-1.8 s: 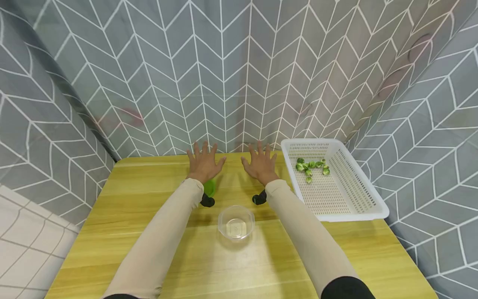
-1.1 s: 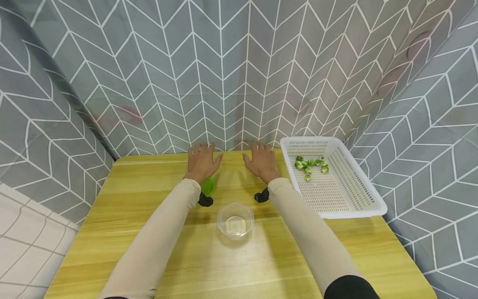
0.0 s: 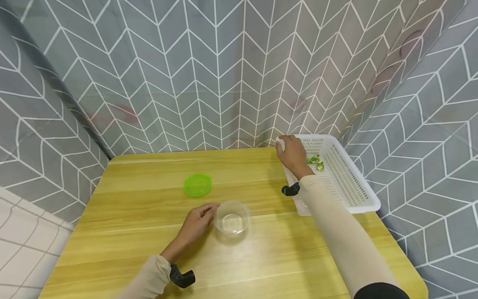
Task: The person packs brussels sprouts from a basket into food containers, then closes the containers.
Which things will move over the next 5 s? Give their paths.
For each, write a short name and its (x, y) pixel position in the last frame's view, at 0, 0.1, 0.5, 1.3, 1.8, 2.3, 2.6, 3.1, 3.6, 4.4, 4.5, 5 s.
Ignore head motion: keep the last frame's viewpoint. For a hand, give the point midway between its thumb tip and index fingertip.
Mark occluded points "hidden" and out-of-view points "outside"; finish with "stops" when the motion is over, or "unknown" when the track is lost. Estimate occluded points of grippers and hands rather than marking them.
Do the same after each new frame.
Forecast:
small brussels sprout: (303, 175) (303, 175) (303, 175) (305, 174) (304, 175) (304, 168) (302, 164) (286, 164) (247, 194) (227, 217) (227, 218) (225, 222)
left hand: (216, 207) (216, 210) (216, 216) (217, 218) stops
right hand: (277, 140) (282, 140) (299, 150) (303, 173) (302, 175) (304, 167) (302, 163) (285, 165) (245, 194) (224, 220) stops

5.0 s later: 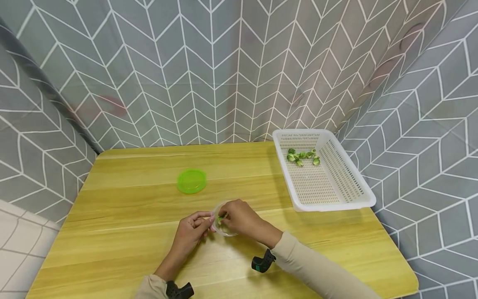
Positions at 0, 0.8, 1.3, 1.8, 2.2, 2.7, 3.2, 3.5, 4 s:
right hand: (218, 222) (233, 198) (271, 163) (293, 153) (299, 156) (301, 158) (300, 162) stops

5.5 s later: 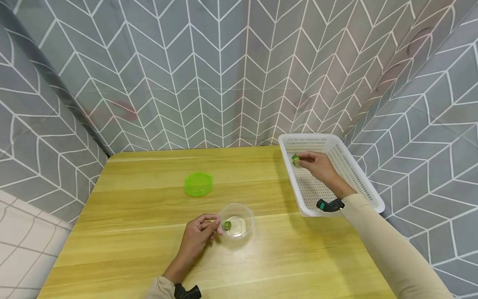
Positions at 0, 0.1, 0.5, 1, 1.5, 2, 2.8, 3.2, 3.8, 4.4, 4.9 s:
small brussels sprout: (295, 158) (292, 158) (280, 163) (262, 179) (245, 197) (233, 213) (229, 228) (228, 230) (234, 232) stops
right hand: (296, 160) (293, 160) (280, 164) (261, 181) (243, 200) (231, 216) (225, 233) (226, 233) (231, 222) (256, 192) (278, 175)

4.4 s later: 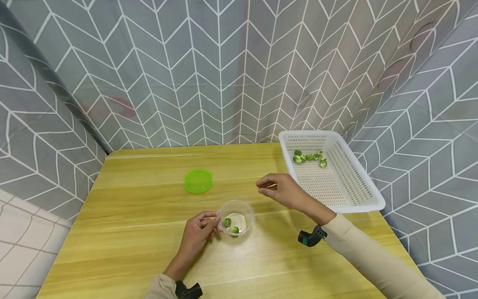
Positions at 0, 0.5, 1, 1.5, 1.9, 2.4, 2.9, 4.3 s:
right hand: (256, 190) (278, 172) (294, 160) (295, 155) (297, 157) (297, 158) (295, 160) (301, 154)

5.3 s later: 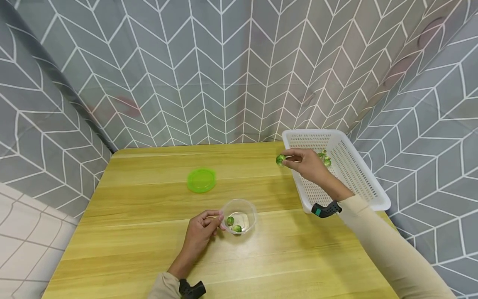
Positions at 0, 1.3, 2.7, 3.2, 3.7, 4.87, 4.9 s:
large brussels sprout: (281, 159) (237, 206) (237, 215) stops
right hand: (281, 159) (235, 207) (231, 215) (239, 200) (267, 170) (328, 158) (328, 158)

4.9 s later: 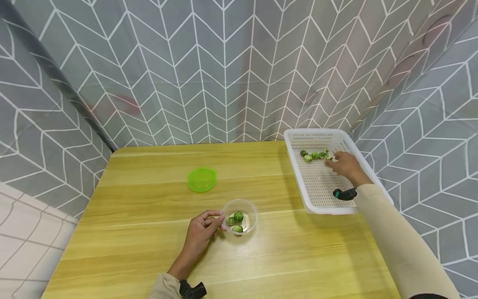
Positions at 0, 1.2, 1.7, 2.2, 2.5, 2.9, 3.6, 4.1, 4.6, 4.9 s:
light green brussels sprout: (328, 162) (324, 161) (321, 156) (316, 156) (310, 158) (306, 160) (279, 180) (258, 197) (240, 210) (234, 218)
right hand: (330, 158) (326, 162) (322, 156) (318, 156) (312, 158) (306, 160) (278, 180) (257, 197) (239, 210) (231, 220)

